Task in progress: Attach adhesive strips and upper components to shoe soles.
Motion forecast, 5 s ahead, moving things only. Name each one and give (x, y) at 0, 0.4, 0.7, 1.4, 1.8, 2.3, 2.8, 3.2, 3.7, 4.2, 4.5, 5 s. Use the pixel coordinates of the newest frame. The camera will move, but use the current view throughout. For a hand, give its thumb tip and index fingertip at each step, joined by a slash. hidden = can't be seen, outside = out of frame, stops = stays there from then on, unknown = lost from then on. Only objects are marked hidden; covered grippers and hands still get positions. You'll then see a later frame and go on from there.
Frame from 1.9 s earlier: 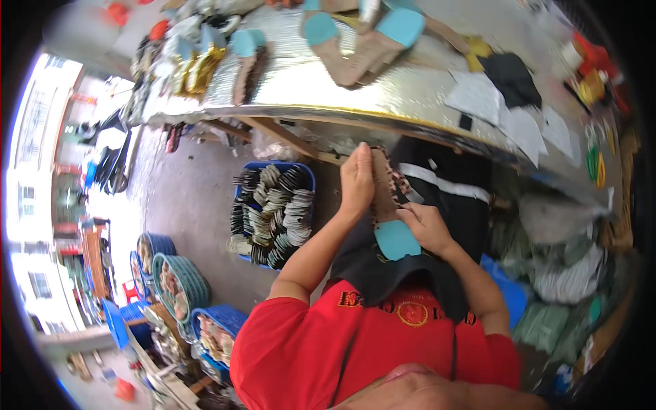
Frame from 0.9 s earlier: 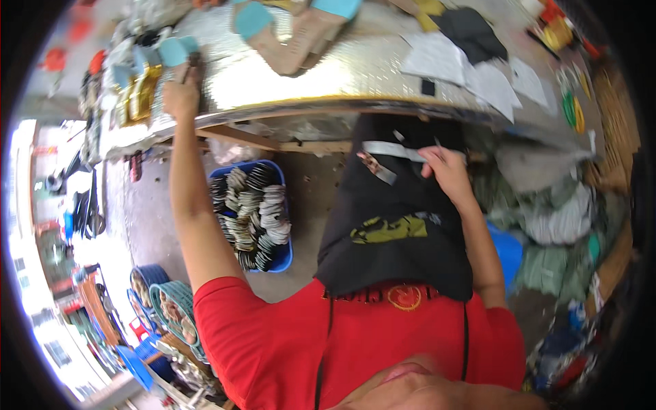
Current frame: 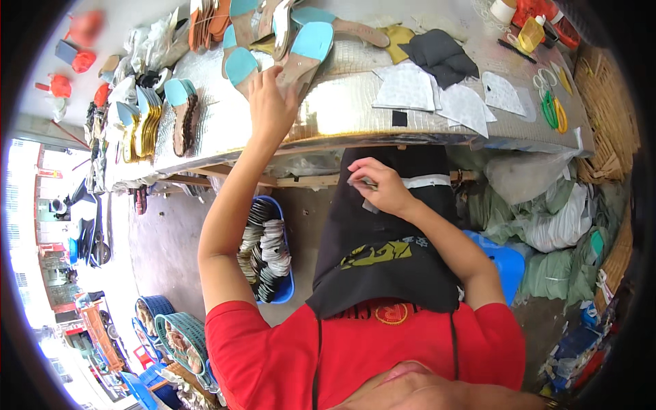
brown insole with teal toe: (343, 26) (343, 26) (343, 21) (386, 61) (397, 159) (389, 167) (390, 157) (362, 144) (397, 167) (358, 136) (343, 124) (368, 158)
leopard-print strip with white backing: (420, 181) (410, 155) (408, 158) (433, 123) (403, 130) (396, 139) (396, 157) (386, 197) (402, 204) (381, 189) (362, 195) (426, 136)
small thread snips: (366, 183) (429, 169) (428, 165) (454, 150) (424, 161) (416, 167) (419, 192) (413, 192) (405, 192) (397, 192) (364, 219) (439, 153)
left hand: (293, 86)/(281, 71) (357, 29)/(347, 40) (351, 22)/(349, 29) (372, 68)/(375, 72) (380, 134)/(393, 129) (374, 139)/(384, 133) (378, 133)/(386, 130) (373, 145)/(381, 150) (399, 174)/(402, 183) (363, 135)/(371, 139) (342, 115)/(351, 116) (369, 176)/(371, 188)
right hand: (360, 184)/(356, 180) (415, 167)/(406, 169) (415, 167)/(406, 172) (437, 131)/(428, 132) (411, 147)/(412, 132) (405, 154)/(403, 138) (398, 181)/(393, 183) (400, 197)/(396, 192) (398, 151)/(391, 161) (383, 194)/(372, 185) (368, 211)/(366, 199) (420, 142)/(415, 166)

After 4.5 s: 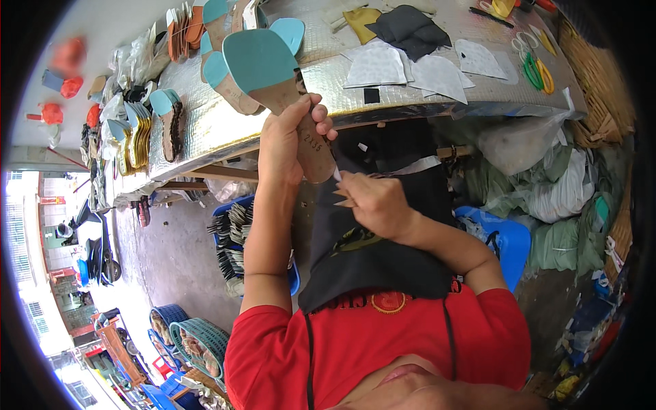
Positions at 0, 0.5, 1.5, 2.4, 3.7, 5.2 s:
brown insole with teal toe: (288, 102) (314, 131) (344, 155) (319, 156) (301, 167) (294, 190)
leopard-print strip with white backing: (339, 175) (396, 107) (417, 155) (422, 161) (348, 149) (400, 163)
small thread snips: (345, 199) (409, 122) (363, 166) (372, 165) (375, 136) (353, 157)
left hand: (306, 99)/(317, 99) (340, 154)/(347, 166) (345, 124)/(349, 128) (297, 114)/(319, 124) (278, 131)/(298, 127) (260, 155)/(293, 171)
right hand: (349, 190)/(344, 179) (388, 113)/(386, 138) (350, 154)/(359, 154) (359, 166)/(367, 181) (360, 132)/(359, 118) (338, 165)/(340, 166)

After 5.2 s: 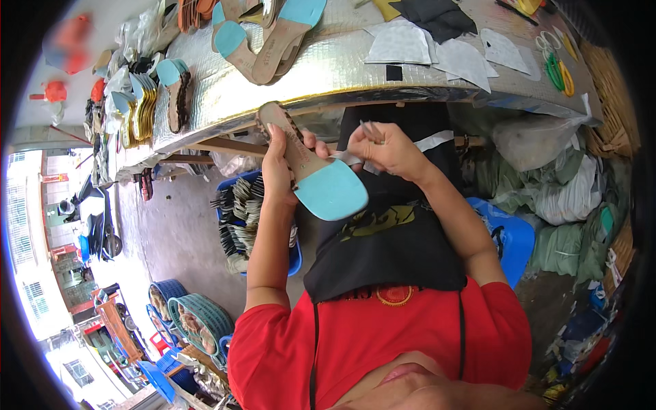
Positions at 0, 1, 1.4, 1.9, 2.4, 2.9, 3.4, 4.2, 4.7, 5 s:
brown insole with teal toe: (308, 164) (314, 180) (315, 180) (334, 165) (353, 173) (358, 179) (358, 187) (347, 174) (348, 190) (200, 95)
leopard-print strip with white backing: (425, 143) (392, 144) (396, 147) (406, 144) stops
small thread snips: (371, 134) (370, 201) (368, 157) (371, 163) (377, 127) hidden hidden (377, 182) (404, 144) (419, 122)
left hand: (273, 125)/(308, 144) (278, 152)/(306, 163) (277, 145)/(311, 167) (343, 147)/(345, 157) (366, 161)/(340, 127) (341, 121)/(362, 116) (350, 126)/(357, 141) (310, 129)/(339, 133) (327, 185)/(333, 156) (212, 110)/(196, 111)
right hand: (355, 142)/(356, 143) (351, 160)/(341, 173) (354, 158)/(355, 174) (349, 170)/(356, 171) (356, 138)/(356, 138) (355, 124)/(352, 124) (364, 186)/(372, 188) (362, 181)/(369, 188) (363, 172)/(380, 174) (401, 116)/(395, 130)

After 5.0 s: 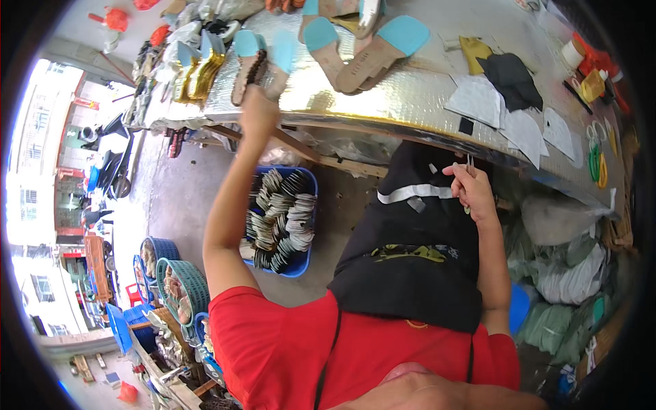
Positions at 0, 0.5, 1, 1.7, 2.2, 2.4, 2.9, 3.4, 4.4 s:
brown insole with teal toe: (275, 77) (243, 54) (240, 62) stops
brown insole with teal toe: (327, 55) (327, 55) (329, 42) (341, 5) (417, 165) (424, 176) (401, 185) (415, 193) (422, 186)
leopard-print strip with white backing: (417, 192) (439, 188) (443, 169) (483, 162) (472, 149) (472, 145) (444, 159) (438, 164) (437, 184)
small thread snips: (469, 174) (393, 195) (460, 176) hidden hidden hidden hidden (448, 186) (455, 198)
left hand: (280, 95)/(263, 90) (263, 55)/(242, 52) (342, 42)/(307, 32) (347, 34)/(328, 16) (423, 128)/(431, 127) (429, 139)/(438, 137) (401, 152)/(421, 147) (412, 160)/(430, 155) (423, 159)/(429, 155)
right hand: (456, 164)/(446, 174) (395, 195)/(395, 191) (445, 177)/(438, 177) (476, 166)/(470, 163) (469, 155)/(464, 149) (468, 152)/(462, 146) (444, 168)/(441, 159) (438, 178)/(439, 165) (438, 192)/(431, 203)

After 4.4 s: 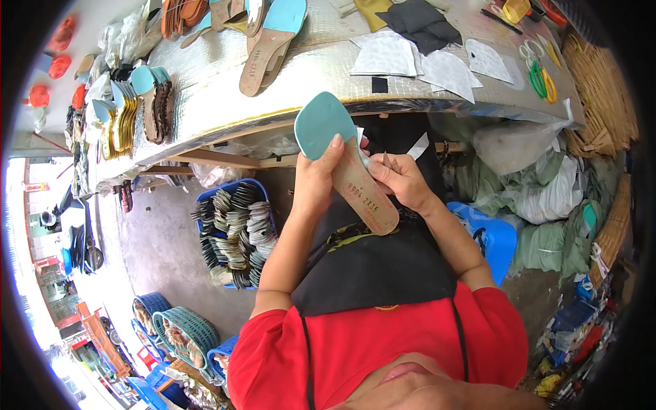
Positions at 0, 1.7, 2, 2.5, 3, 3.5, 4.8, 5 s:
brown insole with teal toe: (345, 166) (328, 134) (297, 119) (275, 123) (317, 178) (331, 172) (318, 163) (322, 162)
leopard-print strip with white backing: (365, 157) (363, 179) (348, 172) (370, 140) (365, 137) (366, 143) (351, 162) (356, 163)
small thread snips: (391, 164) (382, 171) (362, 199) (377, 156) (392, 152) (357, 172) (369, 174) (382, 172)
left hand: (341, 137)/(349, 130) (346, 141)/(356, 147) (313, 115)/(325, 120) (279, 112)/(301, 104) (337, 171)/(335, 165) (348, 141)/(351, 144) (315, 107)/(331, 114) (313, 105)/(328, 110)
right hand: (370, 165)/(367, 178) (371, 171)/(361, 173) (365, 191)/(361, 180) (363, 146)/(355, 166) (385, 147)/(384, 142) (356, 162)/(365, 145) (354, 176)/(360, 194) (361, 173)/(366, 190)

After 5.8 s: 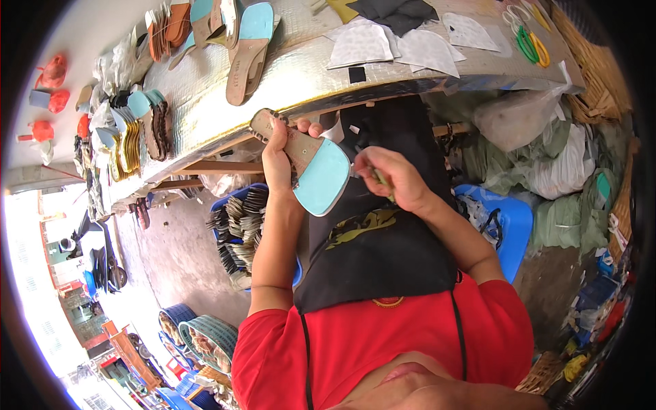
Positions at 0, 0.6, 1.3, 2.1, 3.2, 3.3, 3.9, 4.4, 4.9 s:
brown insole with teal toe: (304, 159) (309, 163) (291, 159) (345, 176) (342, 192) (338, 182) (335, 187) (176, 105) (191, 112)
leopard-print strip with white backing: (334, 132) (339, 135) (363, 139) hidden (356, 131) stops
small thread snips: (377, 176) (375, 158) (373, 138) (367, 128) (363, 188) (358, 184) (329, 161) (415, 146) (415, 151)
left hand: (273, 118)/(296, 125) (272, 124)/(304, 137) (271, 140)/(305, 146) (361, 162)/(344, 138) (298, 134)/(330, 146) (289, 139)/(327, 143) (296, 183)/(289, 162) (186, 109)/(167, 120) (169, 129)/(144, 136)
right hand: (376, 146)/(362, 165) (350, 141)/(341, 156) (366, 130)/(362, 133) (349, 137)/(345, 138) (357, 196)/(359, 196) (352, 187)/(355, 189) (326, 162)/(328, 164) (401, 147)/(397, 152) (403, 151)/(400, 154)

